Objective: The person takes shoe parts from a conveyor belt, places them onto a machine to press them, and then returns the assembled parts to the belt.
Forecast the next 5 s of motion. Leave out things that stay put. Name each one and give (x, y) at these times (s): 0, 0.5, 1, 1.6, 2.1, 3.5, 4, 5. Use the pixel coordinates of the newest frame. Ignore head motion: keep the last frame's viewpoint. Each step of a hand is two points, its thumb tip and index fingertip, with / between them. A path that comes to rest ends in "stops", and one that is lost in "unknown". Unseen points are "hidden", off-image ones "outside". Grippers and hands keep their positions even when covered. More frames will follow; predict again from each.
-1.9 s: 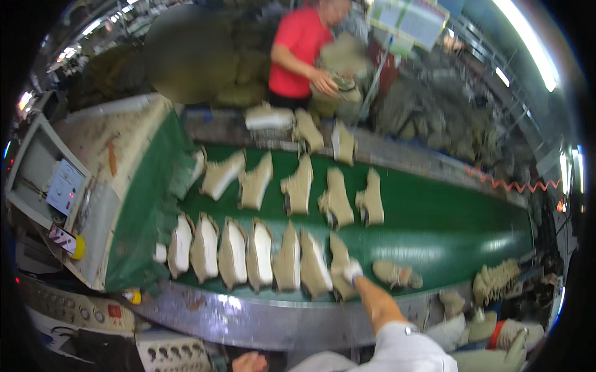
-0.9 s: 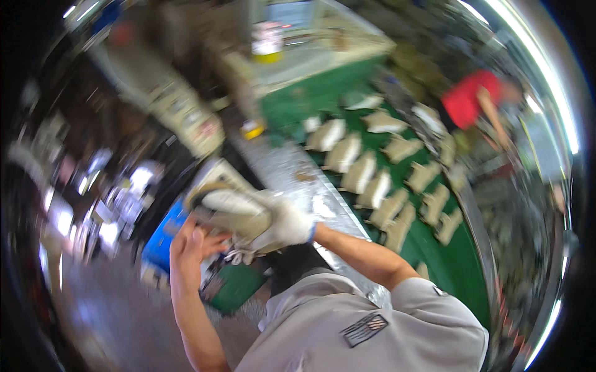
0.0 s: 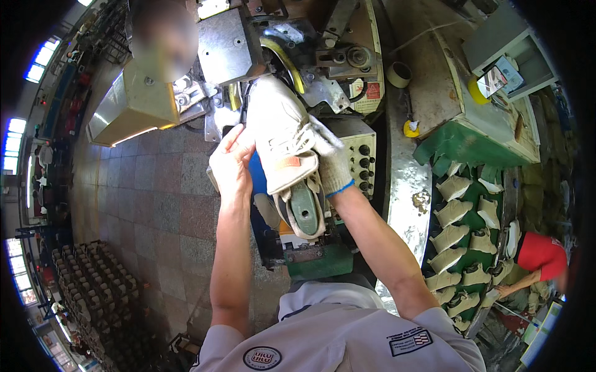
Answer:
beige lace-up shoe on a last: hidden hidden hidden (273, 208) (277, 210) (418, 336) (419, 331) (419, 331)
beige lace-up shoe on a last: (443, 296) (443, 296) (443, 296) (443, 296) (443, 296) (443, 296) (418, 307) (387, 197)
left hand: (249, 141)/(242, 129) (260, 152)/(281, 153) (264, 152)/(282, 157) (273, 218)/(263, 215) (288, 222)/(274, 215) (431, 257)/(426, 245) unknown
right hand: (308, 131)/(304, 119) (302, 131)/(298, 128) (306, 128)/(298, 142) (389, 172)/(370, 163) (395, 210)/(391, 202) (435, 318)/(432, 322) (417, 302)/(417, 304) (411, 188)/(393, 173)

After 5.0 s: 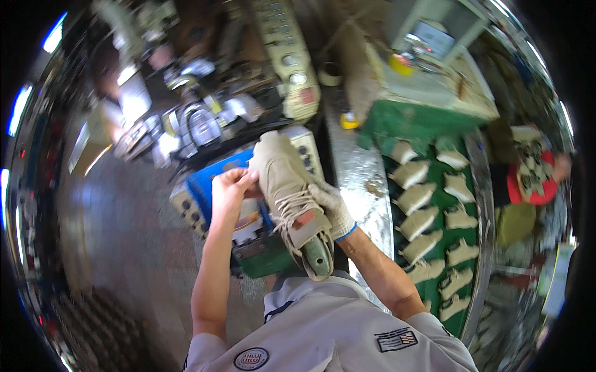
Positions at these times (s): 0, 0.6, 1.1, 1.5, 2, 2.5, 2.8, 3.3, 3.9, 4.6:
beige lace-up shoe on a last: hidden hidden hidden hidden (255, 225) (227, 254) (250, 247) (359, 221) (370, 235) hidden
beige lace-up shoe on a last: (292, 203) (211, 166) (210, 164) (210, 164) (207, 167) (207, 167) (207, 167) (203, 165) (264, 206) (404, 228)
left hand: (254, 174)/(256, 178) (190, 165)/(186, 156) (200, 168)/(218, 163) (201, 170)/(221, 166) (261, 245)/(241, 234) (219, 283)/(219, 268) (244, 274)/(258, 256) (222, 181)/(187, 172) (236, 225)/(246, 204) (355, 228)/(359, 226)
right hand: (311, 187)/(299, 178) (226, 145)/(221, 146) (227, 145)/(224, 148) (230, 145)/(226, 155) (329, 173)/(321, 169) (302, 198)/(294, 187) (250, 240)/(237, 217) (382, 207)/(383, 200) (381, 214)/(397, 204) (404, 222)/(404, 205)

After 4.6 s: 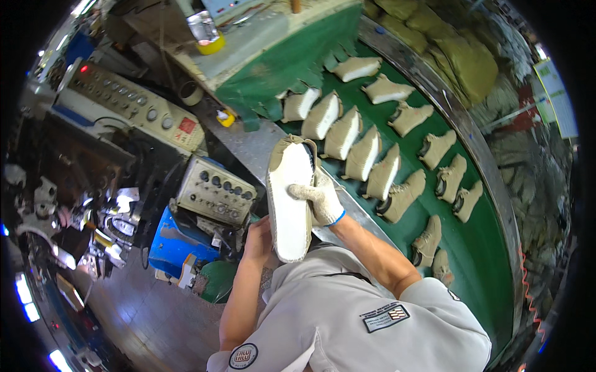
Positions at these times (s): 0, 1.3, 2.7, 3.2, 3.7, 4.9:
beige lace-up shoe on a last: (292, 198) (296, 176) stops
beige lace-up shoe on a last: (402, 197) (403, 219) (326, 167) (335, 185) (383, 192) (144, 217)
left hand: (269, 219)/(280, 212) (279, 244)/(277, 243) (264, 167)/(247, 153) unknown
right hand: (294, 189)/(293, 167) (406, 215)/(404, 219) (320, 190)/(354, 177) (328, 181)/(338, 170) (319, 177)/(312, 173) (148, 199)/(148, 193)

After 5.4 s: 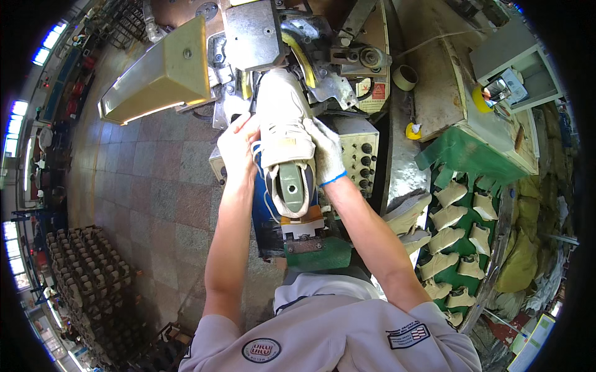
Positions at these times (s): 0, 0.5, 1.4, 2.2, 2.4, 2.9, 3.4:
beige lace-up shoe on a last: (285, 141) (286, 140) (272, 144) (224, 113) (208, 121) (250, 130) hidden
beige lace-up shoe on a last: (438, 290) (438, 290) (438, 290) (431, 294) (443, 293) (473, 264) (349, 214)
left hand: (256, 123)/(256, 116) (275, 144)/(288, 137) (242, 162)/(247, 156) (241, 136)/(228, 125) (226, 142)/(214, 129) (270, 153)/(257, 132) (296, 170)/(304, 150)
right hand: (308, 124)/(300, 118) (306, 123)/(299, 124) (370, 178)/(363, 169) (425, 289)/(424, 290) (432, 291)/(433, 290) (451, 266)/(473, 253) (370, 198)/(342, 189)

